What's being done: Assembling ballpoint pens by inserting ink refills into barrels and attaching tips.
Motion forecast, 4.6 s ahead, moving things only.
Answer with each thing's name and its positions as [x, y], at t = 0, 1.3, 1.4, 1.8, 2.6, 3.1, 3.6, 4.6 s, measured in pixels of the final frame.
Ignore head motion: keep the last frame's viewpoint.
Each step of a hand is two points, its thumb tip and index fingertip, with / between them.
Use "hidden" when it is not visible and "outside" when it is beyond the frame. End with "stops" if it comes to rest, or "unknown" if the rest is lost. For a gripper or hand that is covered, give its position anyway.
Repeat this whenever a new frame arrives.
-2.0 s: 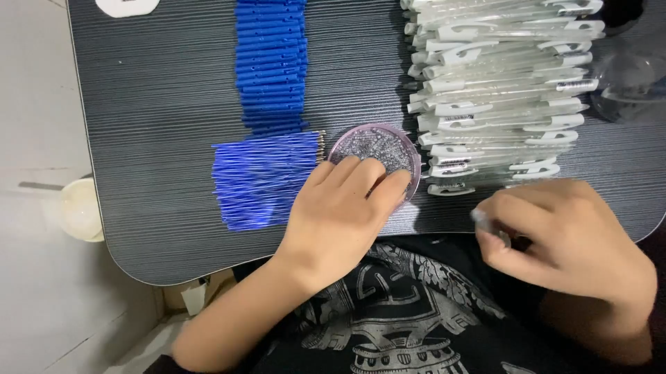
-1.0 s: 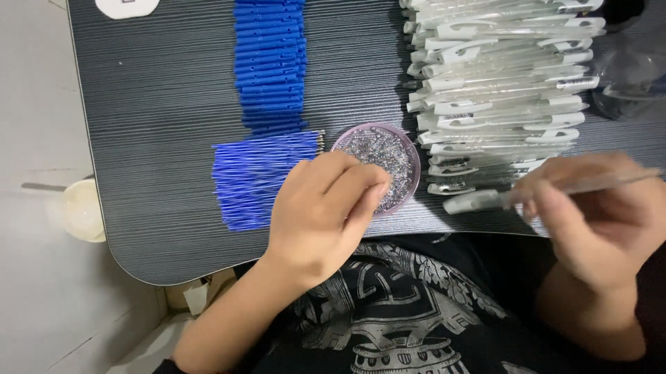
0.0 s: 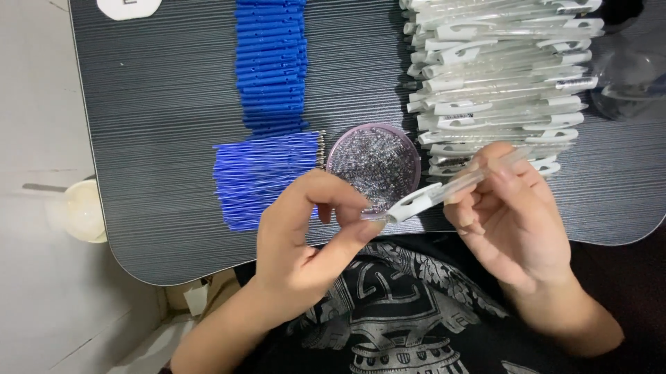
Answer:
clear pen barrel with white clip: [461, 184] [517, 171] [514, 170] [479, 175] [421, 201] [463, 184] [465, 169] [442, 215]
thin blue ink refill: hidden [293, 230] [293, 231] [319, 233] [344, 250] [466, 182] [473, 167] [453, 215]
blue plastic pen plunger: hidden hidden hidden hidden hidden hidden [276, 140] [338, 218]
left hand: [376, 221]/[362, 208] [263, 226]/[274, 255] [280, 223]/[273, 255] [310, 234]/[312, 235] [381, 344]/[290, 252] [261, 124]/[253, 104] [276, 142]/[273, 140] [315, 221]/[323, 216]
right hand: [489, 173]/[480, 175] [547, 154]/[527, 154] [543, 152]/[525, 152] [509, 161]/[502, 174] [453, 186]/[442, 182] [493, 170]/[477, 166] [501, 162]/[491, 165] [467, 222]/[466, 205]

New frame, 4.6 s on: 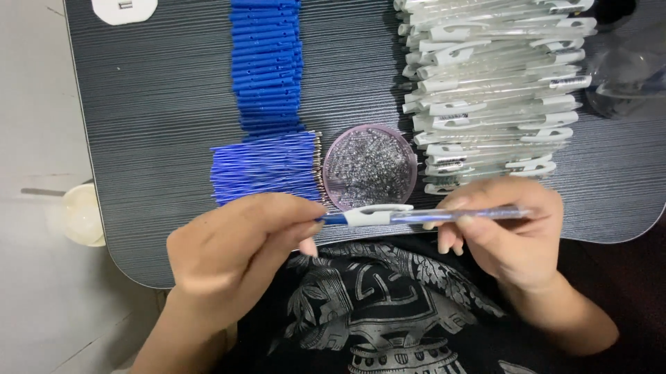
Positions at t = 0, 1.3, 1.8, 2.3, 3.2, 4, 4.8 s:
clear pen barrel with white clip: [437, 215] [423, 251] hidden hidden hidden hidden hidden
clear pen barrel with white clip: hidden [505, 193] [505, 193] [505, 193] [513, 218] [497, 193] [530, 220]
thin blue ink refill: [447, 215] [432, 252] hidden hidden hidden hidden hidden
blue plastic pen plunger: [333, 219] [325, 242] hidden hidden hidden hidden hidden
left hand: [310, 222]/[318, 217] [328, 240]/[322, 263] [305, 247]/[324, 234] [303, 243]/[323, 241] [403, 170]/[394, 172] [386, 198]/[382, 197] [279, 222]/[285, 231]
right hand: [462, 222]/[461, 205] [465, 271]/[454, 247] unknown

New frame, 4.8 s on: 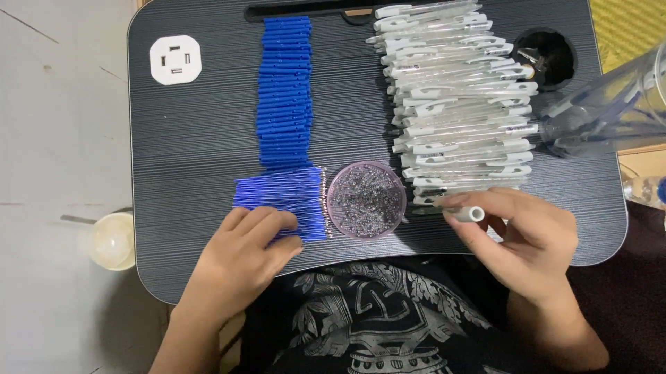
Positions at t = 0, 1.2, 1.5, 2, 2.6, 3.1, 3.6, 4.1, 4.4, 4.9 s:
clear pen barrel with white clip: [460, 212] [413, 228] [410, 226] [402, 234] [416, 236] [417, 235] [420, 220] [407, 241] [401, 248] [437, 231]
thin blue ink refill: hidden [286, 242] [310, 246] [344, 246] hidden hidden [424, 223] [411, 243] [405, 251] hidden
blue plastic pen plunger: hidden hidden hidden hidden hidden [287, 165] [338, 209] [354, 244] [361, 259] [411, 270]
left hand: [287, 237]/[292, 244] [284, 246]/[284, 267] [295, 252]/[306, 248] [326, 249]/[334, 248] [273, 175]/[266, 173] [271, 168]/[268, 162] [300, 219]/[310, 214] [345, 247]/[343, 249] [365, 271]/[359, 262] [362, 280]/[368, 240]
right hand: [450, 216]/[455, 207] [411, 237]/[406, 223] [404, 231]/[399, 223] [393, 238]/[389, 229] [408, 243]/[410, 233] [410, 241]/[411, 231] [415, 231]/[409, 210] [403, 251]/[388, 228] [396, 259]/[389, 238] [433, 233]/[427, 228]

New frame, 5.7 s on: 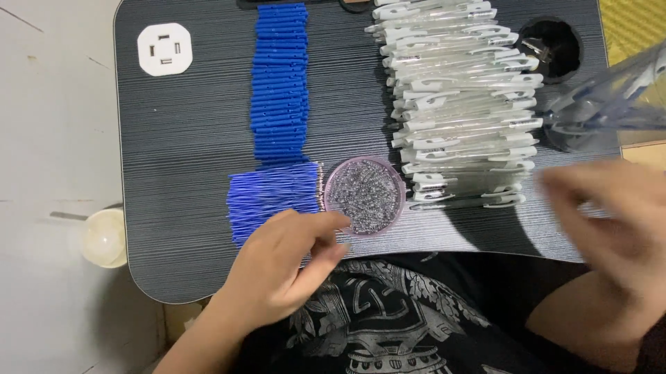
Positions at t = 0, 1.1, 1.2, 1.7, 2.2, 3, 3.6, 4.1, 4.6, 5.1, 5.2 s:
clear pen barrel with white clip: [466, 203] [465, 222] [472, 222] [472, 205] [469, 193] [465, 195] [528, 178] [534, 178] [517, 178] stops
small metal spring: hidden hidden hidden [370, 194] [369, 198] [377, 212] hidden hidden hidden hidden hidden
left hand: [341, 249]/[345, 225] [365, 196]/[368, 197] [364, 198]/[364, 201] [361, 201]/[360, 197] [362, 208]/[367, 198] [374, 222]/[374, 213] [292, 237]/[291, 248] [269, 235]/[283, 246] [293, 237]/[293, 249] [283, 235]/[280, 252] [284, 235]/[284, 251]
right hand: [560, 179]/[552, 183] [468, 230]/[477, 228] [462, 229]/[475, 230] [449, 209]/[457, 212] [450, 195]/[451, 201] [458, 196]/[454, 195] [539, 165]/[524, 169] [547, 164]/[528, 167] [529, 166]/[517, 170] stops

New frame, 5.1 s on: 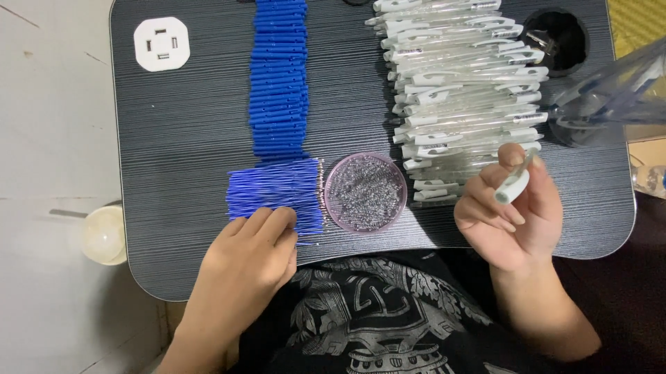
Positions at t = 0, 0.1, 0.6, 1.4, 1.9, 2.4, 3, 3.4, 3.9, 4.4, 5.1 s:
clear pen barrel with white clip: [517, 177] [517, 177] [442, 201] [430, 205] [446, 203] [443, 192] [438, 211] [426, 227] [513, 260] hidden hidden
clear pen barrel with white clip: hidden hidden hidden hidden hidden hidden hidden hidden [465, 197] [465, 197] [465, 213]
thin blue ink refill: [286, 243] [292, 247] [325, 240] [416, 217] [451, 198] [454, 191] [446, 209] [433, 224] [534, 262] hidden hidden
blue plastic pen plunger: hidden hidden hidden hidden [274, 135] [333, 194] [351, 232] [352, 257] [374, 253] hidden hidden
left hand: [282, 234]/[278, 251] [283, 234]/[283, 250] [331, 237]/[330, 238] [283, 182]/[279, 171] [273, 147]/[256, 138] [309, 201]/[304, 198] [346, 243]/[338, 231] [357, 265]/[358, 241] [349, 273]/[352, 260] [256, 194]/[264, 188] [351, 214]/[357, 207]
right hand: [530, 161]/[518, 168] [530, 161]/[518, 168] [455, 192]/[449, 201] [446, 191]/[440, 193] [461, 188]/[455, 191] [450, 189]/[447, 189] [434, 214]/[432, 215] [432, 226]/[429, 220] [518, 268]/[512, 252] [626, 167]/[631, 186] [479, 221]/[476, 212]

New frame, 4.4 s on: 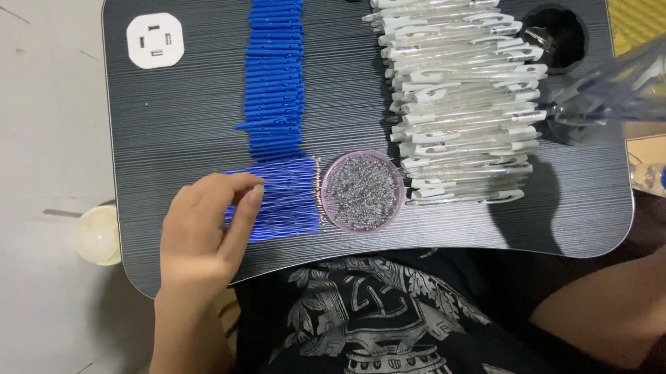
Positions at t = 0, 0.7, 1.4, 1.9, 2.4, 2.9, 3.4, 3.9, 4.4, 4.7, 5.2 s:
clear pen barrel with white clip: [465, 197] [465, 213] [511, 193] [478, 173] [466, 175] [428, 189] [471, 180] [472, 178] [471, 177] [461, 178] [424, 197]
thin blue ink refill: hidden hidden hidden hidden hidden hidden hidden hidden [287, 242] [295, 247] [332, 234]
left hand: [254, 195]/[263, 188] [351, 214]/[356, 207] [361, 210]/[375, 205] [363, 215]/[365, 220] [362, 220]/[367, 223] [366, 228]/[372, 221] [347, 212]/[343, 194] [285, 231]/[289, 247] [289, 240]/[286, 257] [298, 244]/[301, 252] [325, 248]/[331, 233]
right hand: [626, 166]/[631, 186] [479, 221]/[476, 212] [475, 206]/[485, 203] [465, 173]/[472, 173] [456, 175]/[459, 172] [436, 182]/[437, 188] [477, 172]/[471, 176] [480, 170]/[474, 172] [479, 170]/[474, 173] [473, 173]/[467, 171] [431, 194]/[430, 198]

